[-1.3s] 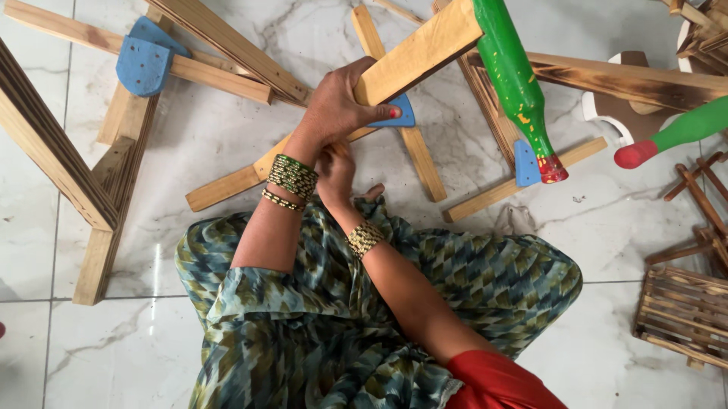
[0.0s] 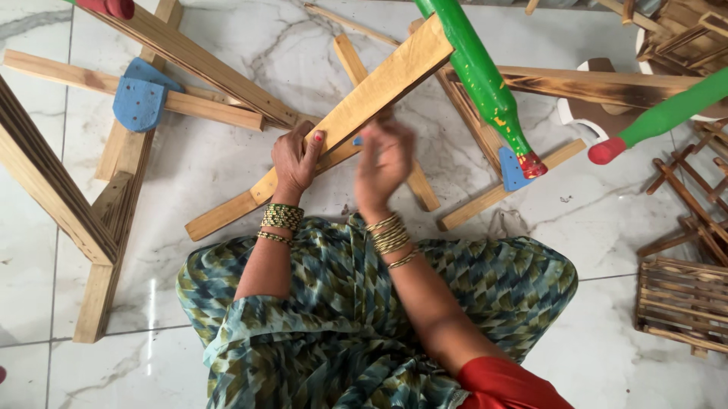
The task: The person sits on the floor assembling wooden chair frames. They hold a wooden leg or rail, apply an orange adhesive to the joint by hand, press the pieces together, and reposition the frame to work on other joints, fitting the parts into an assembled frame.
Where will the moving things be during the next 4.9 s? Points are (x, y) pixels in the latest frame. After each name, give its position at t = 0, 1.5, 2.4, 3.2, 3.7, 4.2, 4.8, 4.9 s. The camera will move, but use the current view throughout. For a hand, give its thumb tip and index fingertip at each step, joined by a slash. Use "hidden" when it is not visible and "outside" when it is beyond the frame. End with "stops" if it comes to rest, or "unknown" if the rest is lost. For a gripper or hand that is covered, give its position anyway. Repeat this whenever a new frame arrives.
wooden walker frame with chipped green handle: (355, 109) (351, 118) (353, 115) (355, 117) (353, 111) (358, 114) (366, 124) (374, 120)
orange patterned rag: hidden (490, 98) (503, 186) (447, 69) (445, 57) (443, 48) (541, 156) (482, 159)
left hand: (323, 130)/(315, 141) (322, 139)/(312, 149) (322, 143)/(311, 154) (327, 140)/(317, 148) (328, 133)/(318, 138) (328, 140)/(318, 145) (364, 156)/(336, 141) (366, 153)/(341, 141)
right hand: (365, 131)/(368, 128) (495, 108)/(492, 74) (549, 157)/(515, 140) (476, 69)/(487, 23) unknown

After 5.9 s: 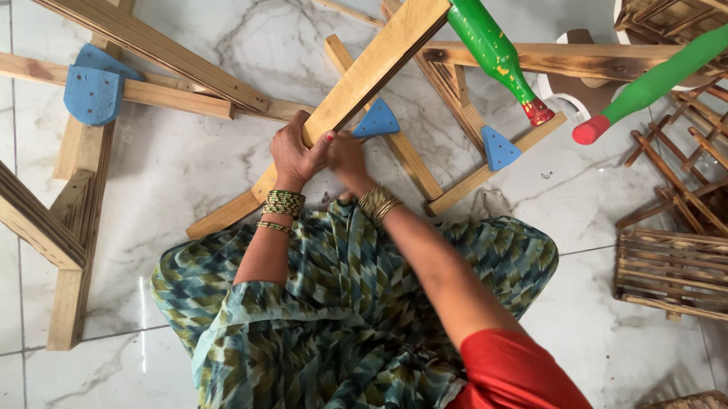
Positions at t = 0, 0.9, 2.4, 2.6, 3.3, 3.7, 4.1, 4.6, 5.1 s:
wooden walker frame with chipped green handle: (344, 101) (346, 91) (346, 98) (345, 95) (342, 95) (342, 95) (342, 90) (343, 89) (344, 77)
orange patterned rag: hidden hidden (393, 134) (400, 116) (374, 116) (414, 156) (393, 129) (370, 93) (348, 59)
left hand: (339, 133)/(312, 129) (337, 124)/(315, 121) (341, 127)/(314, 125) (341, 125)/(316, 122) (336, 125)/(311, 123) (336, 124)/(312, 123) (336, 119)/(313, 117) (335, 119)/(311, 118) (334, 107)/(313, 103)
right hand: (316, 143)/(318, 138) (335, 88)/(337, 81) (395, 126)/(393, 128) (397, 111)/(395, 109) (376, 117)/(376, 119) (420, 155)/(418, 155) (398, 121)/(397, 123) (328, 128)/(325, 126) (365, 78)/(365, 76)

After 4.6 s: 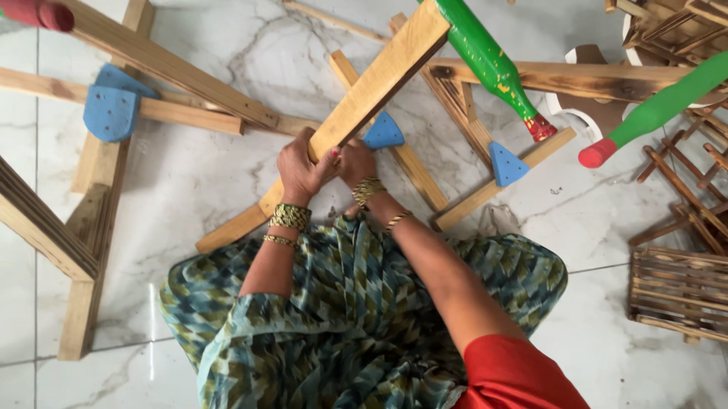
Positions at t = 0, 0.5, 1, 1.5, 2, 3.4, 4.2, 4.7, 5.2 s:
wooden walker frame with chipped green handle: (350, 115) (352, 103) (355, 94) (353, 97) (354, 108) (346, 115) (346, 117) (349, 119) (337, 132)
orange patterned rag: (379, 115) (357, 81) (336, 48) (340, 64) hidden (471, 132) (521, 149) (507, 135) hidden
left hand: (342, 146)/(318, 143) (341, 134)/(320, 129) (339, 122)/(318, 117) (338, 125)/(318, 119) (341, 139)/(321, 133) (319, 142)/(313, 140) (323, 141)/(316, 141) stops
right hand: (336, 152)/(333, 150) (374, 100)/(374, 98) (339, 42)/(335, 40) (346, 61)/(345, 61) (362, 121)/(363, 106) (469, 140)/(467, 125) (534, 151)/(542, 141) (519, 133)/(519, 124) (342, 78)/(343, 80)

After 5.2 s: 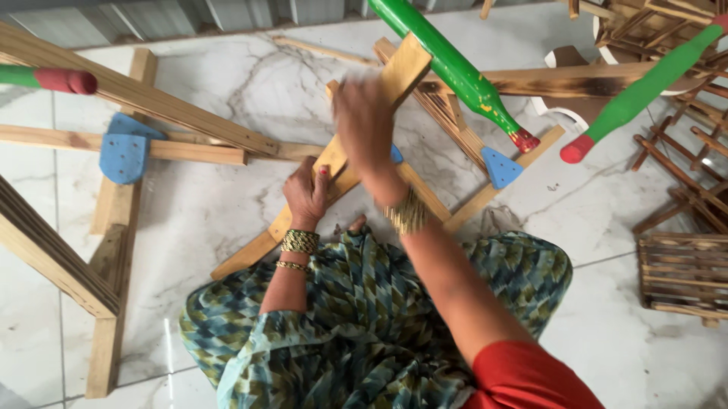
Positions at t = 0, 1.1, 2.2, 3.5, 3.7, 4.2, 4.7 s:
wooden walker frame with chipped green handle: (337, 156) (341, 147) (300, 147) (296, 140) (302, 143) (287, 143) (285, 142)
orange patterned rag: hidden (372, 173) (411, 168) (337, 168) (327, 168) (391, 121) (408, 126)
left hand: (326, 165)/(319, 163) (326, 204)/(298, 197) (308, 152)/(291, 173) (299, 148)/(295, 160) (304, 152)/(297, 165) (290, 154)/(289, 166) (290, 155)/(286, 169)
right hand: (336, 104)/(338, 105) (392, 174)/(384, 169) (437, 170)/(430, 156) (378, 144)/(370, 142) (335, 153)/(324, 141) (398, 126)/(387, 117) (407, 149)/(401, 140)

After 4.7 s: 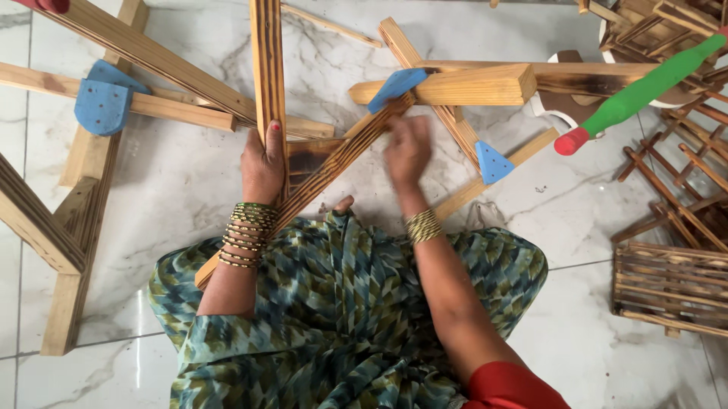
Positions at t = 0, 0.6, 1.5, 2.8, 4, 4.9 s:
wooden walker frame with chipped green handle: (271, 110) (270, 112) (256, 106) (252, 108) (228, 110) (230, 111)
orange patterned rag: (397, 108) (346, 126) (277, 186) (354, 126) (453, 76) (445, 128)
left hand: (274, 124)/(269, 138) (276, 124)/(271, 136) (259, 113)/(260, 129) (256, 118)/(253, 134) (236, 124)/(242, 148) (240, 126)/(222, 131)
right hand: (394, 132)/(389, 122) (358, 138)/(353, 138) (293, 204)/(281, 194) (370, 139)/(365, 138) (452, 79)/(458, 80) (473, 148)/(468, 136)

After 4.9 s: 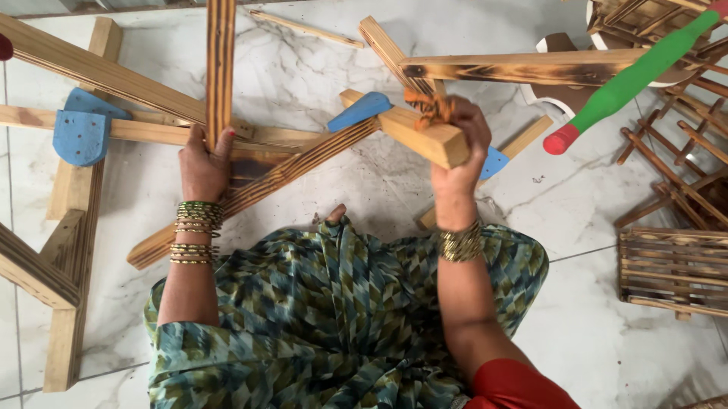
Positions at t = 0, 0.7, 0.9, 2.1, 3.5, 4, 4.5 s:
wooden walker frame with chipped green handle: (220, 114) (190, 124) (171, 157) (190, 154) (212, 120) (219, 110) (210, 115)
orange patterned rag: (430, 109) hidden hidden (353, 181) (373, 170) (368, 115) (362, 111)
left hand: (231, 129)/(214, 136) (210, 136)/(177, 127) (305, 199)/(271, 154) (367, 201)/(341, 158) (367, 171)/(345, 129) (379, 183)/(351, 133) (341, 102)/(341, 88)
right hand: (459, 125)/(453, 114) (360, 181)/(352, 183) (355, 181)/(345, 184) (373, 188)/(339, 158) (379, 167)/(373, 158) (369, 112)/(363, 108) (345, 118)/(350, 114)

